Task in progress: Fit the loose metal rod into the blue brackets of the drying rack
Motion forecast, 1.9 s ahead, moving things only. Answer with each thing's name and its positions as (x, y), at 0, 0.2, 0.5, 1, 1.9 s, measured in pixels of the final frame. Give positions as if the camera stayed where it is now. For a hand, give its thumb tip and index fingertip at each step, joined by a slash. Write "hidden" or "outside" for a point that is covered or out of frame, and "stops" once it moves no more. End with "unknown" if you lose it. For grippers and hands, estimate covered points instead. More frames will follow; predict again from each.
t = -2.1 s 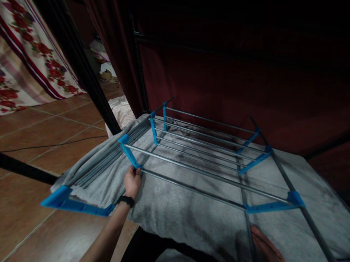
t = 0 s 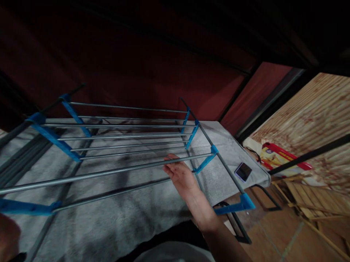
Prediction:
metal drying rack with blue brackets: (137, 149) (137, 149) (137, 149) (134, 158) (136, 158)
silver metal rod: (123, 170) (126, 169) (124, 170) (140, 168) (152, 166)
right hand: (171, 165)/(172, 157) (177, 159)/(176, 158) (178, 158)/(177, 159) (177, 160)/(177, 161) (162, 185)/(161, 182)

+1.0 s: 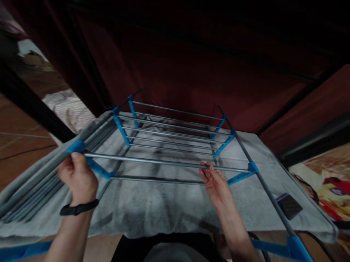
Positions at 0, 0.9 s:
silver metal rod: (172, 163) (183, 164)
left hand: (74, 152)/(84, 154) (113, 201)/(112, 190)
right hand: (210, 166)/(209, 167) (190, 185)/(188, 182)

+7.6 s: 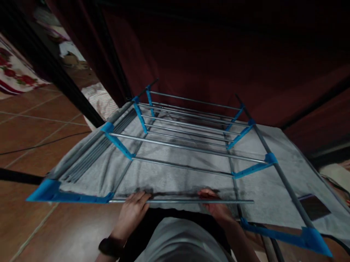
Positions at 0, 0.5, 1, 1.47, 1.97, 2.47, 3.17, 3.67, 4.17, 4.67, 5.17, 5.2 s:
metal drying rack with blue brackets: (187, 146) (187, 146) (187, 146) (187, 146) (187, 146) (187, 146) (187, 146) (187, 146) (186, 144) (186, 143) (185, 139) (184, 139)
silver metal rod: (180, 201) (182, 190) (180, 188) (175, 183) (172, 183) (172, 183) (179, 187) stops
left hand: (146, 201)/(150, 197) (153, 184)/(155, 182) (155, 184)/(157, 180) (153, 184)/(156, 178) (149, 187)/(154, 181) (148, 187)/(154, 182) (157, 185)/(160, 182) (142, 177)/(144, 171) (126, 171)/(127, 171) (127, 169)/(126, 168) stops
right hand: (206, 196)/(202, 193) (206, 195)/(201, 196) (204, 193)/(199, 195) (202, 194)/(197, 195) (208, 194)/(203, 187) (205, 194)/(200, 186) (205, 197)/(202, 190) (211, 193)/(210, 187) (234, 188)/(237, 187) unknown

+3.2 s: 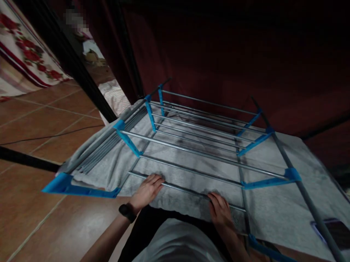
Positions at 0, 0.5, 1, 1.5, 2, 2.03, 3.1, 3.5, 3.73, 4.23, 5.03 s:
left hand: (163, 185)/(166, 182) (149, 175)/(151, 169) (134, 167)/(135, 167) (135, 166)/(134, 164) (135, 165)/(134, 165) (135, 165)/(134, 165) (138, 160)/(136, 160) (139, 161)/(137, 161) (139, 160)/(134, 158) (163, 184)/(167, 178) (168, 186)/(175, 182)
right hand: (211, 204)/(207, 196) (218, 201)/(216, 193) (243, 198)/(247, 198) unknown

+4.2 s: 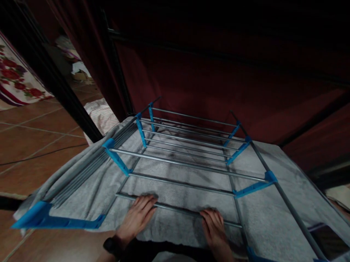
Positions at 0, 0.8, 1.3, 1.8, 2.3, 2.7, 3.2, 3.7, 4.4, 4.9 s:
silver metal rod: (178, 210) (179, 211) (174, 205) (174, 202) (175, 199) (176, 197) (177, 196) (177, 194) (177, 190) (179, 186)
left hand: (153, 209)/(157, 202) (158, 211)/(166, 205) (158, 209)/(164, 203) (161, 208)/(165, 201) (163, 207)/(167, 199) (165, 205)/(168, 198) (165, 203)/(169, 197) (165, 203)/(169, 195) (166, 198)/(171, 189) (166, 192)/(171, 185)
right hand: (205, 224)/(200, 214) (202, 222)/(200, 217) (203, 214)/(200, 211) (206, 207)/(202, 201) (207, 199)/(204, 198) (209, 196)/(205, 195) (209, 195)/(206, 194) (211, 194)/(207, 192) (215, 189)/(211, 187) (217, 189)/(213, 187)

